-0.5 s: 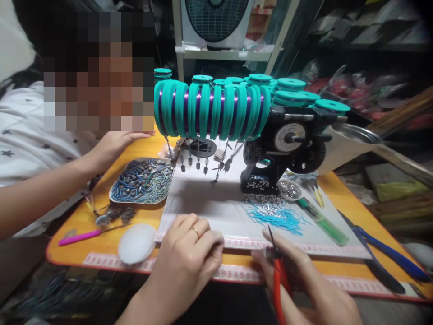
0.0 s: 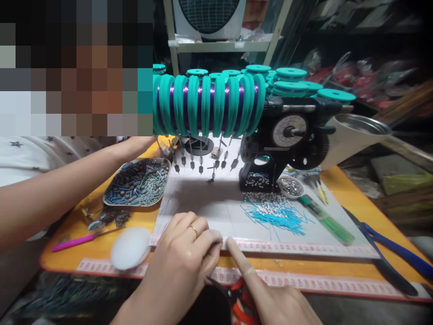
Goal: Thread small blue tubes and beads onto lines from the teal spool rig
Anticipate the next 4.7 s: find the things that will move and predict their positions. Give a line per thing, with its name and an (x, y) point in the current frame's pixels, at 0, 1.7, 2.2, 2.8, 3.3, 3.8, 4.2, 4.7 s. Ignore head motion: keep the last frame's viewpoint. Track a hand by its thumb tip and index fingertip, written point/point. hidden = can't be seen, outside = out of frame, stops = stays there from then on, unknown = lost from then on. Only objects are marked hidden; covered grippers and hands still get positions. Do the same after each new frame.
red-handled scissors: (236, 296) hidden hidden (255, 309) (269, 304) (261, 298) (271, 284) (245, 290)
left hand: (215, 239)/(222, 245) (204, 277)/(219, 295) (206, 282)/(222, 301) (197, 252)/(214, 258) (198, 276)/(209, 268) (217, 269)/(230, 274) (213, 240)/(220, 249) (212, 237)/(216, 248)

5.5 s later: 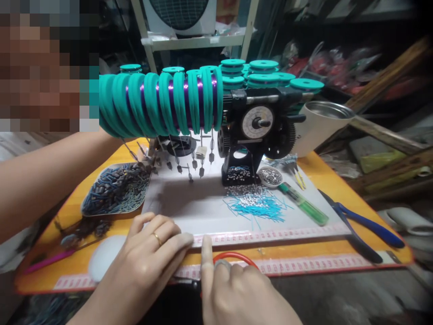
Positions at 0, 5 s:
left hand: (183, 242)/(193, 243) (194, 238)/(201, 247)

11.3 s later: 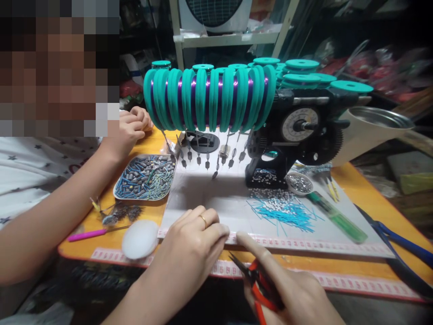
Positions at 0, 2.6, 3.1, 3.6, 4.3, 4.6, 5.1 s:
red-handled scissors: hidden hidden (250, 323) (261, 307) (262, 286) (259, 279) (246, 276)
left hand: (224, 232)/(229, 238) (161, 264)/(195, 266) (202, 274)/(220, 291) (222, 272)/(237, 275) (222, 230)/(226, 238) (224, 230)/(228, 238) (216, 229)/(223, 236)

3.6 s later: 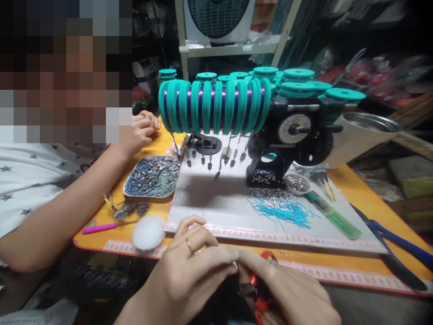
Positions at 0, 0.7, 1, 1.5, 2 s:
red-handled scissors: (260, 291) (261, 275) (258, 270) (247, 268) (245, 269)
left hand: (224, 259)/(238, 261) (224, 224)/(228, 232) (226, 225)/(230, 232) (219, 224)/(225, 230) (210, 225)/(216, 231)
right hand: (254, 279)/(235, 254) (267, 278)/(245, 243) (268, 273)/(239, 232) (258, 266)/(234, 229) (256, 271)/(234, 230)

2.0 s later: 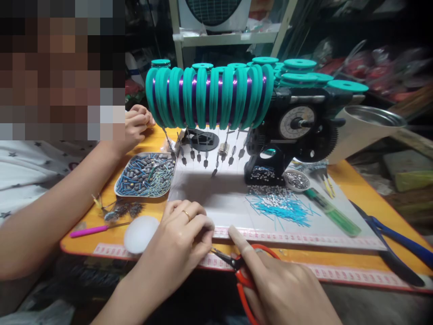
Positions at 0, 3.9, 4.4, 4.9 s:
red-handled scissors: (244, 271) hidden (248, 304) (273, 297)
left hand: (206, 226)/(213, 232) (173, 236)/(185, 230) (193, 258)/(210, 268) (228, 265)/(249, 264)

